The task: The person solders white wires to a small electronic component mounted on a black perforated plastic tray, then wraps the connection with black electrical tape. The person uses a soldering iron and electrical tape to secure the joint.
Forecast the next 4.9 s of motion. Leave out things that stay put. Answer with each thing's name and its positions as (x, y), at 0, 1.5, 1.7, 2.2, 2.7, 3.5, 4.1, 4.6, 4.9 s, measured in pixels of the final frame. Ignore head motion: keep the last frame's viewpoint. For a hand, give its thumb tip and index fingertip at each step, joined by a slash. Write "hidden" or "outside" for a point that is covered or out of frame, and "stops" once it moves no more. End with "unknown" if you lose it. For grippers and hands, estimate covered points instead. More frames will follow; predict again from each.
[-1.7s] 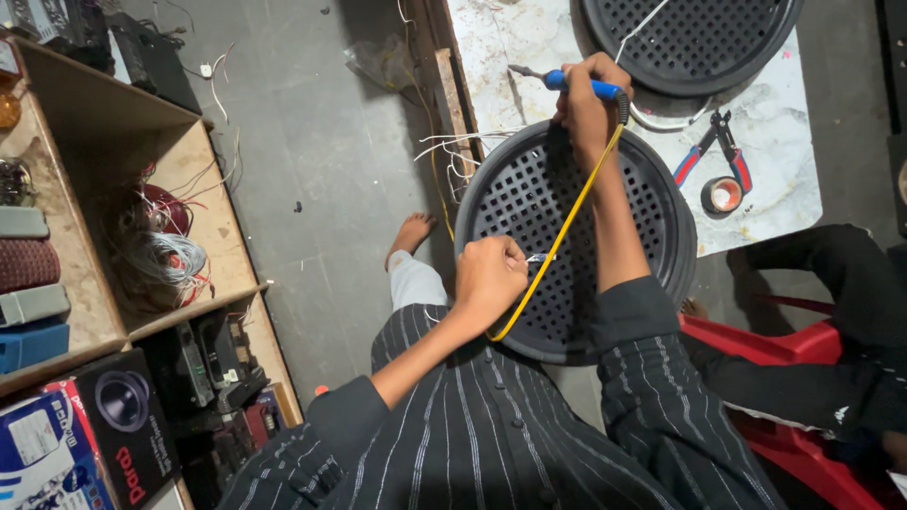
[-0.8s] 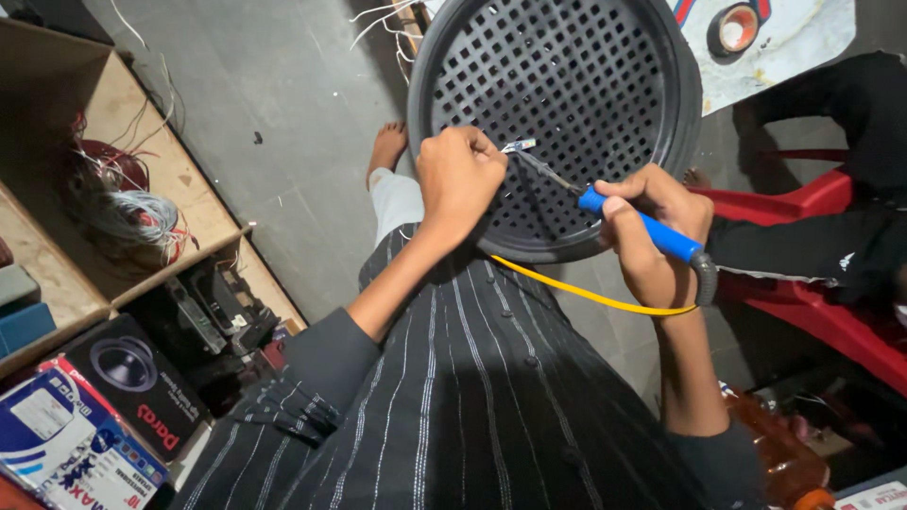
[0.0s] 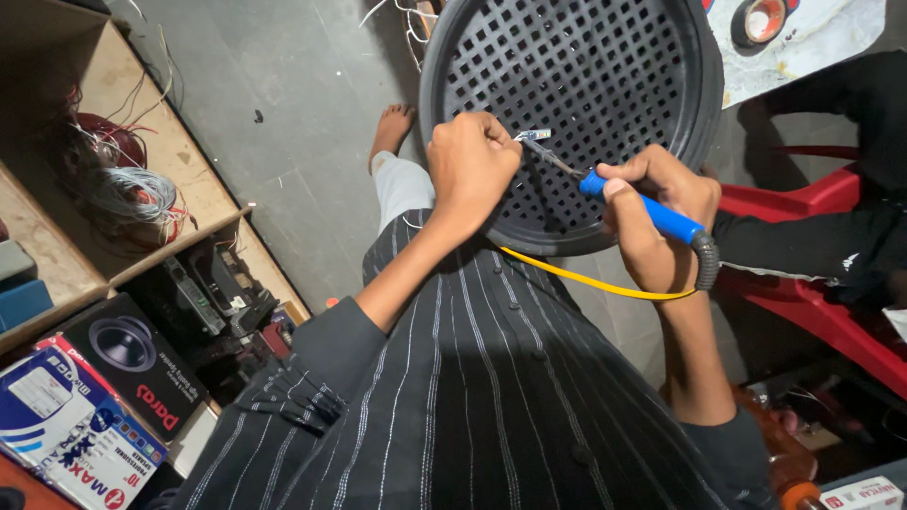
blue soldering iron: (609, 191) (612, 194) (613, 196) (636, 211) (638, 210) (658, 243) (763, 207) outside hidden
small component with white wires: (534, 135) (533, 138) (534, 138) (534, 139) (534, 138) (561, 130) (780, 95) stops
left hand: (505, 141)/(505, 141) (504, 141)/(504, 143) (504, 141)/(502, 143) (504, 141)/(502, 142) (507, 140)/(503, 143) (527, 138)/(513, 130) (561, 117)/(553, 127) (561, 66)/(561, 69) outside
right hand: (619, 177)/(611, 185) (616, 181)/(608, 188) (617, 185)/(610, 190) (642, 200)/(632, 198) (650, 203)/(640, 201) (702, 263)/(697, 242) (651, 214)/(670, 184) (565, 47)/outside outside

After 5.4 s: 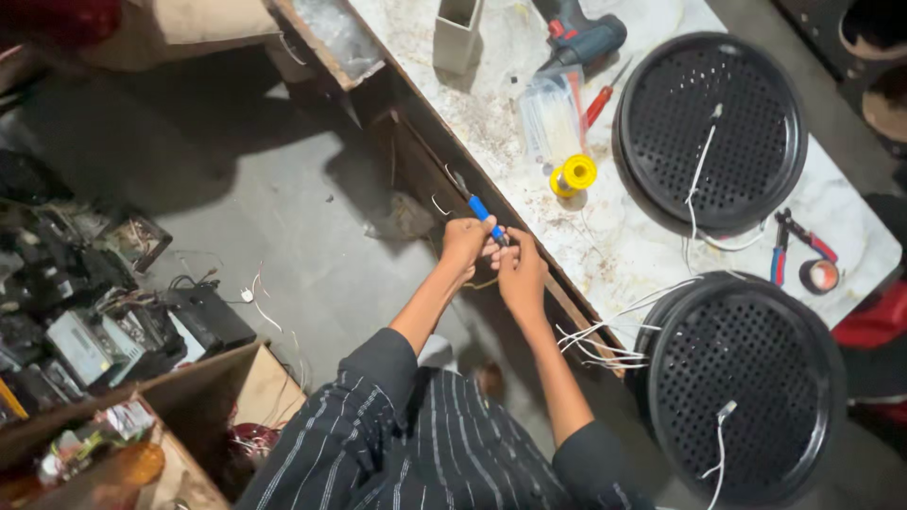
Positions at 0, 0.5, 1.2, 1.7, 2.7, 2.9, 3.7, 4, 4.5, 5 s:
blue soldering iron: (479, 210) (508, 226) (659, 168) stops
roll of black electrical tape: (819, 276) (819, 276) (819, 276) (808, 240) (865, 317) (840, 319) (840, 448) (827, 440) (839, 455) outside
left hand: (492, 217)/(492, 231) (472, 209)/(458, 211) (405, 200)/(406, 205) (462, 269)/(458, 264) (777, 312)/(794, 297) (761, 322)/(778, 303) (728, 405)/(723, 417) (720, 413)/(720, 417) (715, 394)/(722, 401) (808, 411)/(803, 401)
right hand: (506, 251)/(507, 232) (505, 284)/(512, 266) (738, 449)/(722, 431) (772, 247)/(782, 240) (814, 345)/(796, 311) (826, 327)/(803, 309) (823, 461)/(778, 449) (811, 456)/(767, 431) (830, 471)/(799, 458) outside/(888, 467)

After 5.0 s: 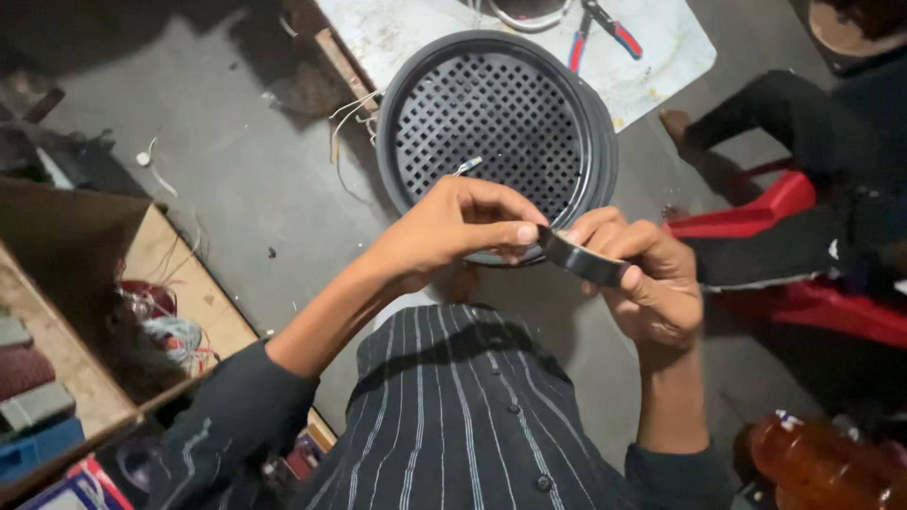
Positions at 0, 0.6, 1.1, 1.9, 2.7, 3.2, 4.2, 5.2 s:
roll of black electrical tape: (585, 256) (605, 226) (683, 272) (782, 347) (513, 174) (496, 134) stops
small component with white wires: (468, 166) (468, 166) (468, 166) (468, 166) (468, 166) (468, 166) (463, 197) (471, 204)
strip of black tape: hidden hidden hidden hidden (421, 192) (426, 217) hidden (484, 227)
left hand: (528, 233)/(540, 227) (545, 195)/(530, 192) (484, 321)/(458, 288) (523, 316)/(505, 310) (429, 177)/(421, 185) (415, 214)/(415, 213) (434, 208)/(456, 217) (446, 208)/(444, 217)
right hand: (628, 274)/(602, 277) (634, 243)/(623, 222) (612, 256)/(609, 206) (735, 284)/(749, 267) (523, 193)/(523, 168) (470, 235)/(452, 229) (444, 245)/(519, 247) (463, 227)/(484, 225)

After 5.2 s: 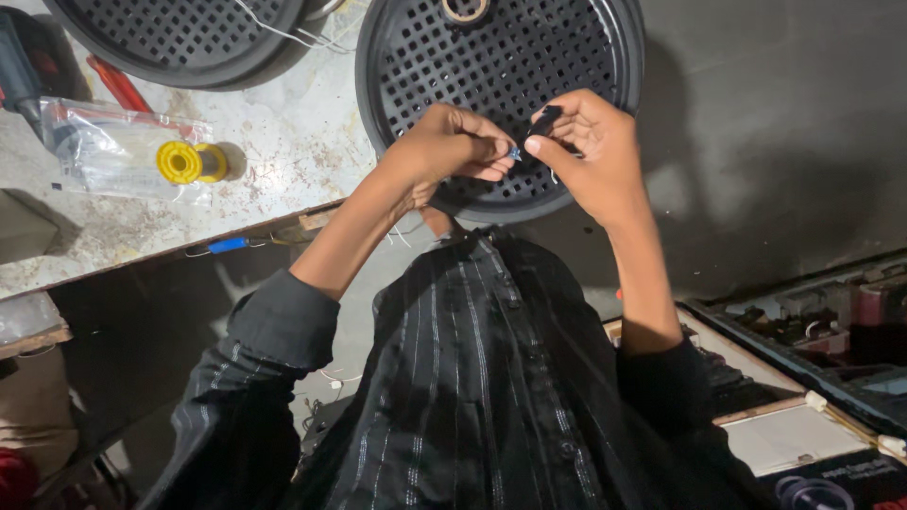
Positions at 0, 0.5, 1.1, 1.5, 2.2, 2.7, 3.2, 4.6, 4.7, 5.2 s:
small component with white wires: (513, 152) (511, 143) (512, 154) (519, 148) (527, 157) (530, 161) (532, 153) (517, 143) stops
strip of black tape: (544, 120) (530, 118) (513, 159) (511, 153) (518, 161) (523, 169) (527, 163) (518, 148) stops
left hand: (500, 143)/(507, 148) (497, 139)/(508, 143) (491, 156)/(499, 131) (494, 152)/(511, 142) (506, 155)/(513, 156) (514, 160)/(516, 165) (518, 158)/(521, 163) (508, 146)/(511, 154) (506, 144)/(511, 153) (507, 145)/(507, 137)
right hand: (530, 143)/(542, 120) (523, 144)/(533, 114) (517, 149)/(540, 86) (573, 118)/(587, 93) (528, 168)/(557, 153) (530, 170)/(557, 153) (535, 164)/(555, 153) (531, 140)/(529, 88) (520, 139)/(518, 105) (527, 150)/(529, 146)

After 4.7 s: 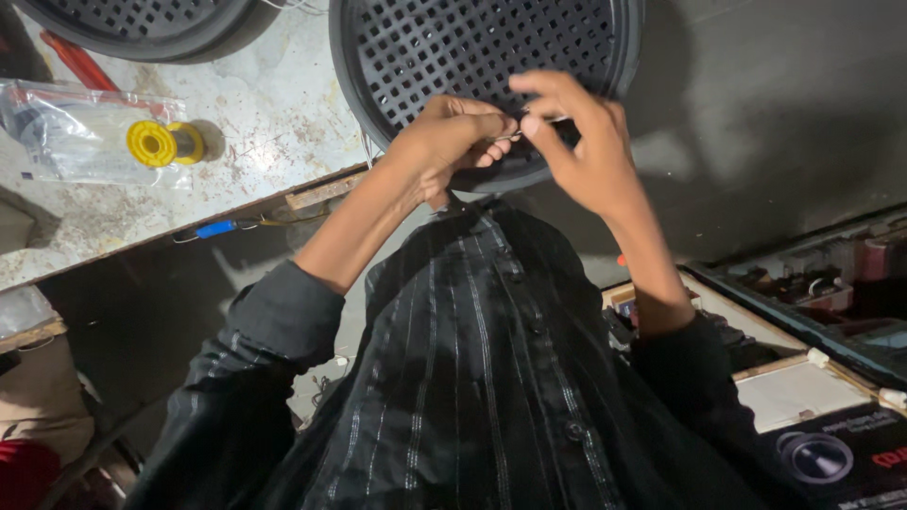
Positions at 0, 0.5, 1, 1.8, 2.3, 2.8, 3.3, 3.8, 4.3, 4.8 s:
small component with white wires: (519, 129) (520, 125) (519, 121) (509, 112) (486, 122) (481, 112) (469, 108) (467, 77) outside outside
strip of black tape: (519, 129) (521, 127) (518, 125) (498, 133) (484, 139) (478, 130) (472, 121) (465, 111) (427, 18) outside
left hand: (509, 122)/(514, 131) (510, 123)/(509, 115) (515, 115)/(507, 130) (497, 117)/(500, 115) (481, 105)/(474, 66) (487, 94)/(470, 76) (479, 77)/(467, 68) (470, 53)/(454, 42) (436, 5)/outside (477, 10)/(463, 10)
right hand: (524, 118)/(520, 81) (531, 128)/(533, 124) (529, 147)/(546, 90) (525, 106)/(531, 102) (502, 111)/(497, 88) (491, 119)/(493, 127) (520, 159)/(516, 159) (498, 77)/(483, 61) outside outside

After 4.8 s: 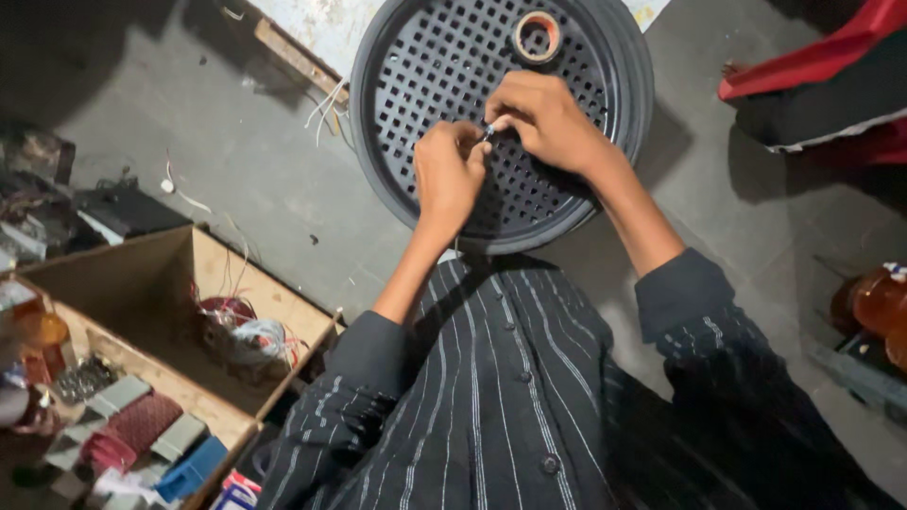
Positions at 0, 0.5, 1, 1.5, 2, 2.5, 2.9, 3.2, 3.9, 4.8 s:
small component with white wires: (489, 132) (487, 128) (483, 116) (412, 175) stops
strip of black tape: (486, 136) (485, 137) hidden hidden hidden hidden hidden (336, 189) stops
white zip tie: hidden hidden hidden hidden hidden hidden hidden hidden (449, 162) (453, 189)
left hand: (485, 147)/(477, 139) (447, 140)/(442, 130) (480, 131)/(471, 132) (429, 127)/(408, 134) outside outside outside outside outside (269, 84)/(238, 77)
right hand: (503, 123)/(497, 115) (499, 116)/(495, 109) (494, 106)/(487, 100) (465, 44)/(457, 35) (443, 69)/(438, 53) outside outside outside (469, 186)/(466, 174) (465, 194)/(463, 183)

